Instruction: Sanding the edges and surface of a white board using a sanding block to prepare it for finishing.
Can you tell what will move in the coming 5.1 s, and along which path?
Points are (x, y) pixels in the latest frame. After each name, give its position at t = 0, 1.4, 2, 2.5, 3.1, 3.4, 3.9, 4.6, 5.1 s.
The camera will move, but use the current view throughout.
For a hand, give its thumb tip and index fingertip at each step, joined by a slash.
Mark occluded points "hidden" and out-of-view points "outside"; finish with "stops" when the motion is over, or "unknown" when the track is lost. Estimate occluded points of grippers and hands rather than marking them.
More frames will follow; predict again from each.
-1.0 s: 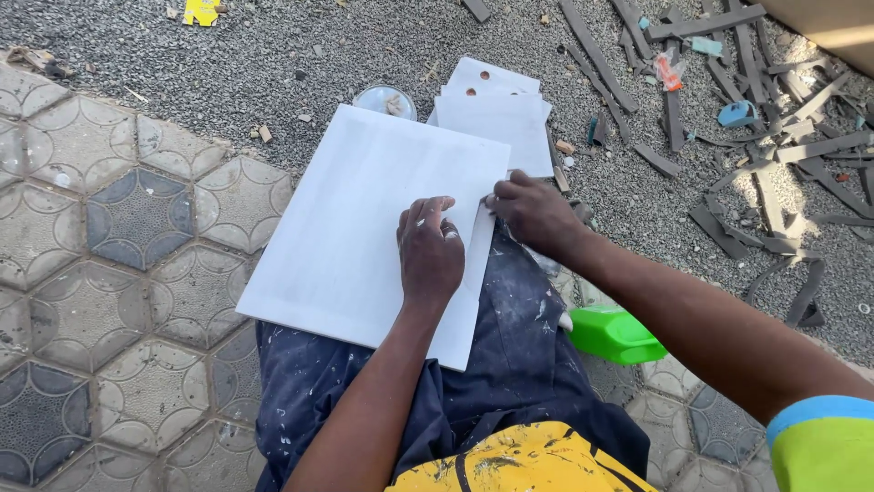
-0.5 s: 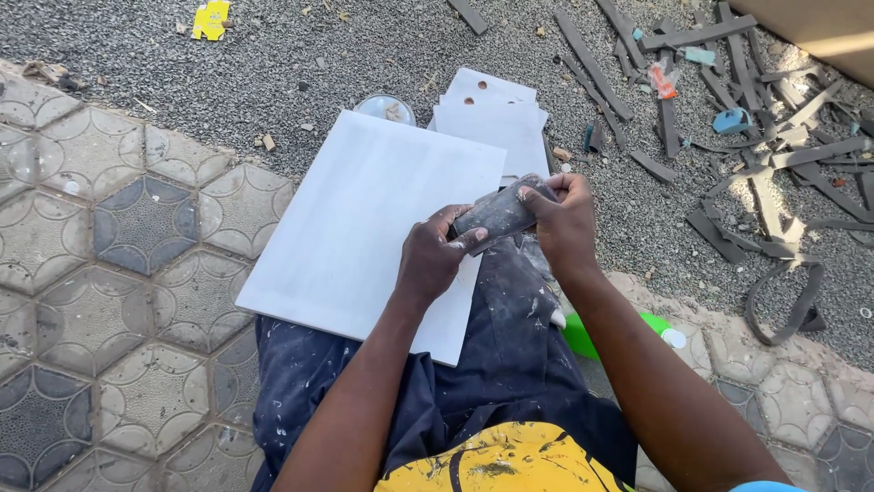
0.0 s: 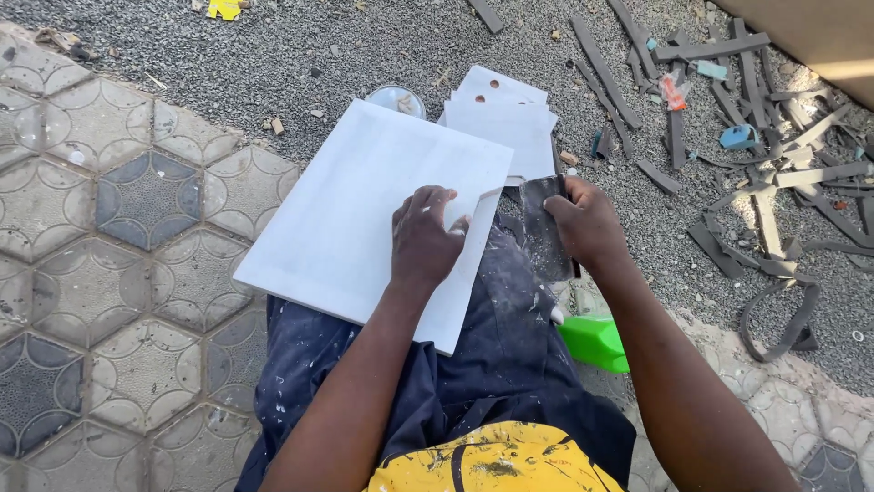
large white board with a notched edge: (378, 224) (387, 204) (391, 196) stops
dark grey folded sandpaper: (545, 227) (501, 206) (504, 254) (509, 172) (490, 183) (522, 179) (498, 174) stops
right hand: (547, 204)/(541, 200) (486, 176)/(505, 168) (467, 240)/(471, 233) (506, 173)/(509, 166) (489, 195)/(492, 201) (493, 191)/(491, 194) (501, 176)/(496, 173) (498, 177)/(503, 168) (508, 176)/(506, 173)

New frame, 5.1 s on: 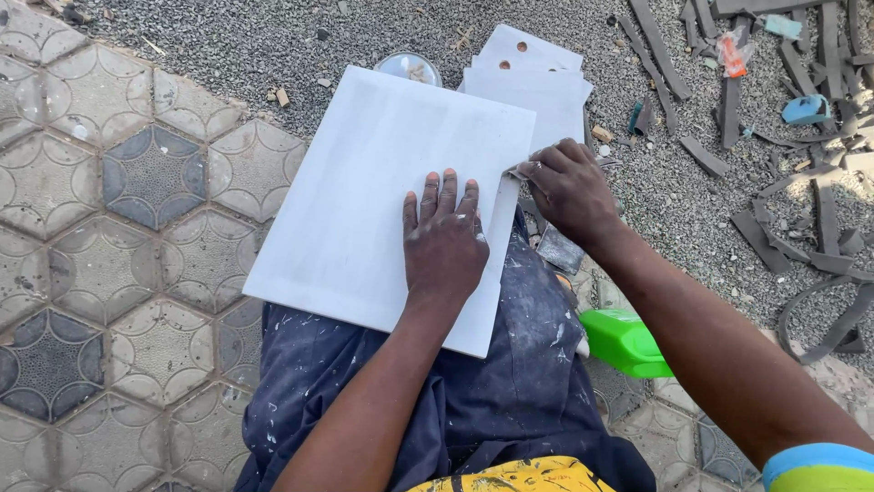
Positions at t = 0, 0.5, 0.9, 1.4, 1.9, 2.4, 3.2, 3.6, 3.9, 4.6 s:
dark grey folded sandpaper: (523, 172) (521, 171) (514, 176) (517, 175) (546, 173) (537, 164) (586, 140) (598, 114) (504, 138) (566, 141)
left hand: (473, 214)/(473, 185) (470, 215)/(469, 184) (470, 214)/(469, 184) (474, 213)/(473, 183) (473, 211)/(473, 182) (464, 215)/(468, 183) (466, 217)/(470, 184) (488, 214)/(469, 180) (434, 188)/(412, 167) (504, 253)/(492, 195)
right hand: (527, 177)/(524, 173) (522, 177)/(521, 177) (512, 187)/(513, 187) (521, 179)/(514, 177) (508, 202)/(502, 202) (538, 176)/(533, 176) (589, 144)/(586, 144) (598, 116)/(601, 107) (498, 154)/(488, 146) (528, 158)/(508, 174)

